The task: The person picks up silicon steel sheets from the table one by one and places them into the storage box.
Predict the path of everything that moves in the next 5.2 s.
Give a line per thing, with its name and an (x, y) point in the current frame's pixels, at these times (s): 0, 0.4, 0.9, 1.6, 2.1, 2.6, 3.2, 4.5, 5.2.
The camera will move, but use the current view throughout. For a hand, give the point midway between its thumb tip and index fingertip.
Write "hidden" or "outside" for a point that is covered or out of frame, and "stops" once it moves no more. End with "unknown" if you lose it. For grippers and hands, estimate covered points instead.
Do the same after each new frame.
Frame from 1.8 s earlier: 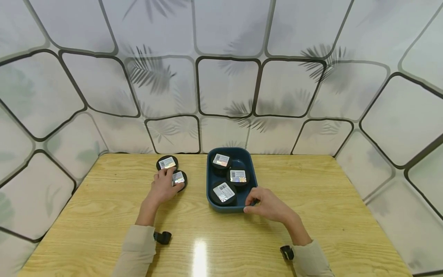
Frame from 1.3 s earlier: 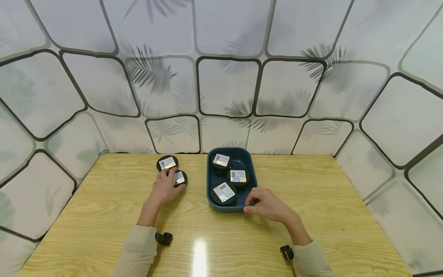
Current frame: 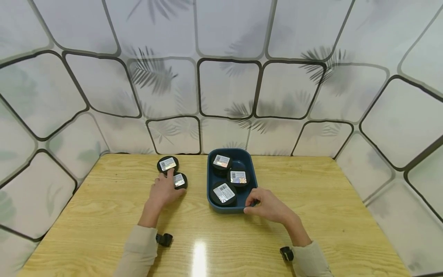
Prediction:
black round disc with label: (179, 182) (177, 184) (178, 177) (192, 165) (213, 166) (232, 170) (240, 173) stops
left hand: (179, 179) (177, 181) (179, 175) (194, 164) (214, 165) (234, 170) (241, 173) (238, 173) (210, 172)

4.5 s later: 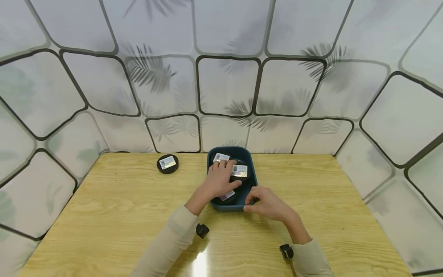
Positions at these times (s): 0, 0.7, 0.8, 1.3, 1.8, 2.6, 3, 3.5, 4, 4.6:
left hand: (238, 171) (210, 170) (206, 171) (197, 171) (175, 168) (160, 168) (160, 169) (164, 164) (165, 163) (170, 157)

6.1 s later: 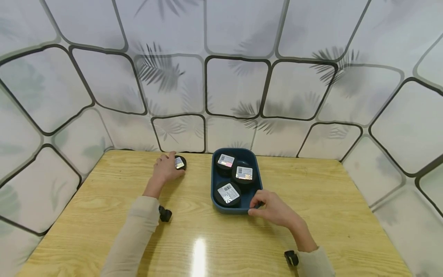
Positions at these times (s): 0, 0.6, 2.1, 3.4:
black round disc with label: (178, 163) (186, 165) (209, 153) hidden
left hand: (179, 161) (187, 162) (210, 152) unknown

